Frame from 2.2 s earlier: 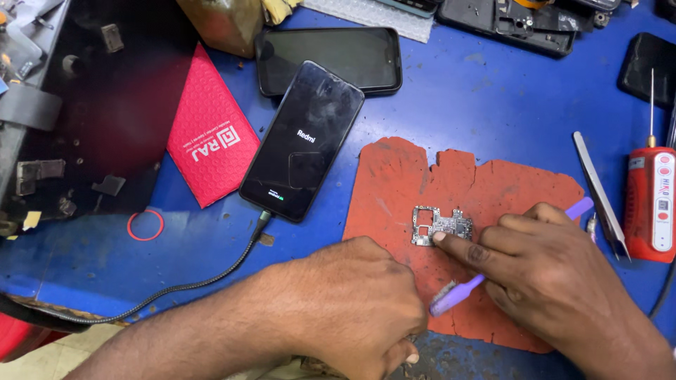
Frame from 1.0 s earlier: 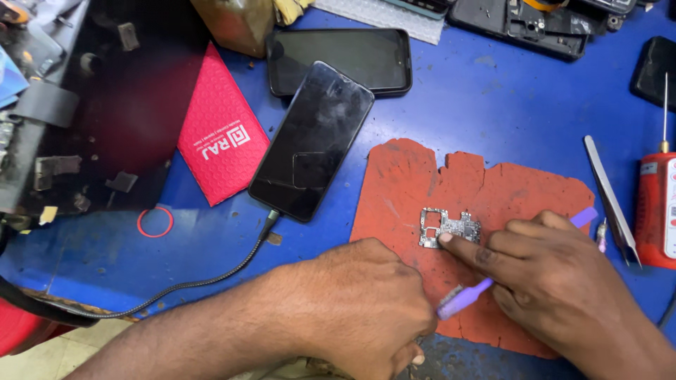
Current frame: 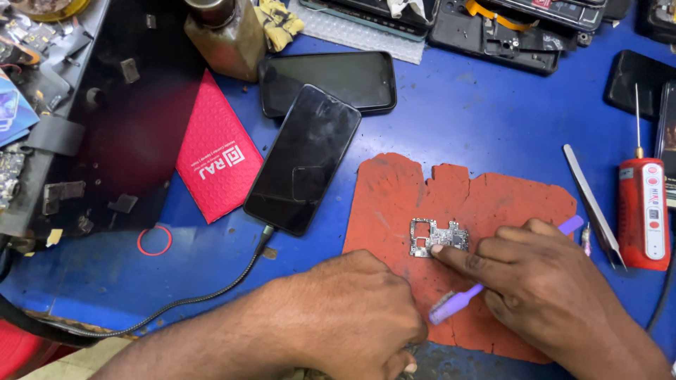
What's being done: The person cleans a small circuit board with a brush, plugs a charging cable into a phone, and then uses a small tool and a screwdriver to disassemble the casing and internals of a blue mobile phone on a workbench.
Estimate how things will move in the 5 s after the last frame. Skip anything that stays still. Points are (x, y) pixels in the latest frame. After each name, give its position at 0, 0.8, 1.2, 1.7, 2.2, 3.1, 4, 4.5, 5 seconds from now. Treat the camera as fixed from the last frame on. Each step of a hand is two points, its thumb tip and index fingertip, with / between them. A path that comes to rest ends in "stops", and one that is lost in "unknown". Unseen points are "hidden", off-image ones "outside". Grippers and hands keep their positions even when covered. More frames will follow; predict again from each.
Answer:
blue Redmi smartphone: (303, 159) (303, 159) (303, 159) (315, 140) (310, 157) (268, 217) (252, 219) stops
purple toothbrush: (499, 274) (528, 208) (527, 234) (525, 250) (527, 258) (522, 239) (521, 223) stops
dark braided charging cable: (185, 301) (185, 301) (185, 301) (185, 301) (185, 301) outside outside stops
left hand: (392, 364)/(381, 344) (397, 362)/(384, 339) (396, 357)/(379, 336) (343, 202)/(301, 126) (312, 210)/(278, 114) (192, 214)/(295, 191) (247, 270)/(221, 161) (254, 278)/(213, 168) (263, 273)/(214, 170)
right hand: (488, 288)/(445, 248) (539, 218)/(528, 179) (518, 242)/(513, 234) (517, 249)/(515, 245) (518, 255)/(522, 256) (511, 246)/(509, 228) (293, 312)/(299, 308) (296, 309)/(299, 309) (291, 304)/(299, 308)

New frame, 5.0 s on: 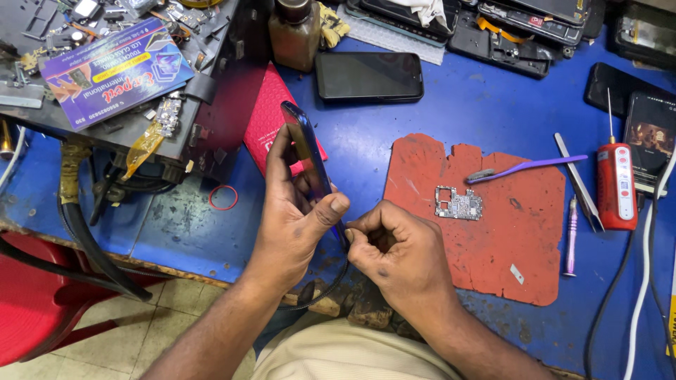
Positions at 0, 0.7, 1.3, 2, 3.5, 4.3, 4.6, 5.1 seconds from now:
blue Redmi smartphone: (315, 172) (311, 167) (318, 171) (313, 174) (318, 179) (333, 171) (338, 171) (341, 196)
dark braided charging cable: (317, 299) (313, 298) (316, 298) (315, 301) (312, 306) (311, 313) (306, 326) (180, 305)
left hand: (344, 198)/(291, 131) (328, 205)/(291, 125) (351, 225)/(294, 128) (352, 232)/(297, 128) (338, 215)/(294, 127) (347, 219)/(288, 123) (340, 220)/(288, 127) (330, 212)/(324, 164)
right hand: (352, 237)/(358, 240) (347, 225)/(357, 225) (345, 186)/(356, 186) (334, 158)/(343, 160) (354, 252)/(363, 254) (378, 235)/(381, 217) (384, 235)/(375, 193) (354, 231)/(366, 176)

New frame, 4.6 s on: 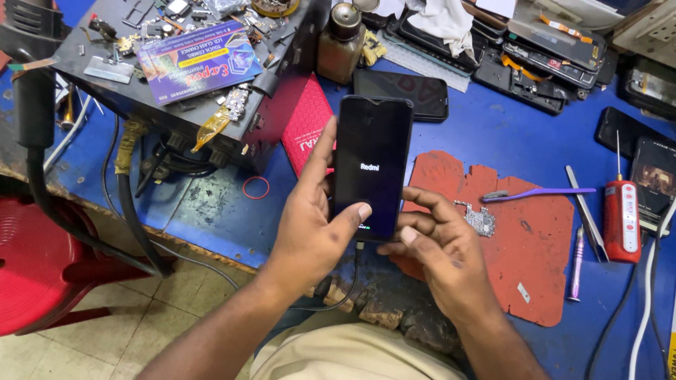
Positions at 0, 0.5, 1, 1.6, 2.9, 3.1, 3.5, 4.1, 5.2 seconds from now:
blue Redmi smartphone: (371, 168) (371, 190) (366, 195) (361, 197) (370, 198) (369, 201) (372, 187) (423, 168) (390, 310)
dark braided charging cable: (325, 307) (215, 270) (329, 307) (326, 305) (328, 303) (329, 305) (318, 298) (243, 296) hidden
left hand: (370, 209)/(335, 121) (365, 198)/(363, 157) (357, 195)/(360, 162) (356, 197)/(359, 162) (360, 199)/(366, 165) (360, 200)/(365, 168) (359, 193)/(366, 159) (381, 248)/(387, 243) (379, 291)/(401, 256)
right hand: (406, 231)/(400, 193) (382, 221)/(397, 173) (404, 212)/(415, 196) (402, 211)/(407, 199) (408, 204)/(416, 180) (406, 205)/(415, 174) (383, 223)/(387, 190) (399, 211)/(402, 184) (443, 296)/(425, 280)

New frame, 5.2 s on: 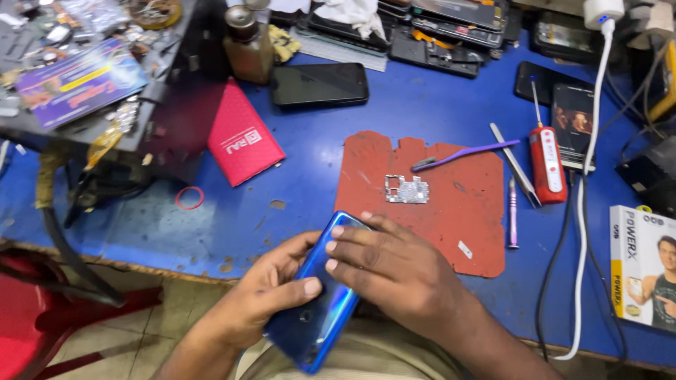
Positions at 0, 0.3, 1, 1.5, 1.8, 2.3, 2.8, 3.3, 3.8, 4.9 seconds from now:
blue Redmi smartphone: (319, 292) (332, 223) (366, 174) (389, 128) (384, 139) (417, 121) (426, 120) (424, 121) stops
small circuit board: (407, 190) (407, 190) (408, 187) (413, 185) (428, 176) (452, 171) stops
left hand: (308, 277)/(333, 239) (324, 230)/(330, 189) (374, 166)/(368, 138) (393, 123)/(399, 72) (388, 130)/(389, 85) (419, 140)/(424, 86) (433, 139)/(427, 85) (431, 141)/(426, 87) (430, 141)/(423, 95) (430, 142)/(419, 100)
right hand: (364, 269)/(339, 256) (428, 201)/(421, 175) (412, 201)/(407, 164) (420, 198)/(416, 160) (440, 182)/(437, 142) outside outside outside outside outside

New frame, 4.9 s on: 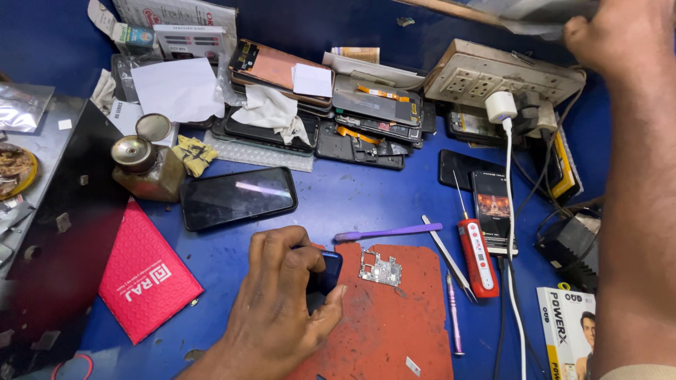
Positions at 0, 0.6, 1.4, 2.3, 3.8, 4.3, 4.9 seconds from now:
blue Redmi smartphone: (324, 278) (322, 279) (324, 280) (298, 315) (312, 370) (301, 378) (296, 375)
black and yellow pry card: hidden (573, 7) (544, 19) (504, 239) (426, 371) outside outside
left hand: (338, 292)/(316, 256) (337, 294)/(316, 256) (339, 295)/(317, 257) (319, 301)/(305, 269) outside/(357, 331) outside outside
right hand: (583, 28)/(599, 9) (568, 26)/(583, 8) (560, 28)/(587, 7) (510, 219)/(506, 179) (413, 361)/(415, 343) outside outside

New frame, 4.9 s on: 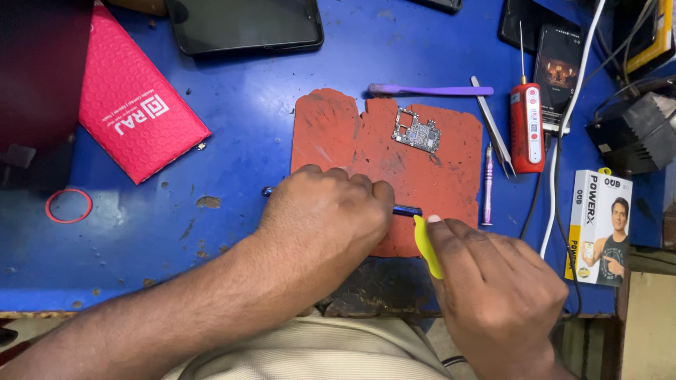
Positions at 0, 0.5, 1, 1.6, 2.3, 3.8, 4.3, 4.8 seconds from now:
black and yellow pry card: (427, 247) (420, 242) (426, 232) (355, 226) (418, 212) (420, 215) (435, 214) (456, 195)
left hand: (357, 225)/(358, 209) (365, 228)/(363, 214) (337, 219)/(332, 198) (335, 221)/(323, 205) (340, 222)/(327, 198) (343, 223)/(326, 200) (343, 218)/(337, 195) (343, 211)/(346, 186)
right hand: (427, 240)/(438, 220) (430, 238)/(427, 217) (423, 237)/(425, 221) (374, 235)/(363, 220) (423, 223)/(432, 212) (446, 230)/(451, 218) (424, 218)/(441, 212) (429, 201)/(434, 189)

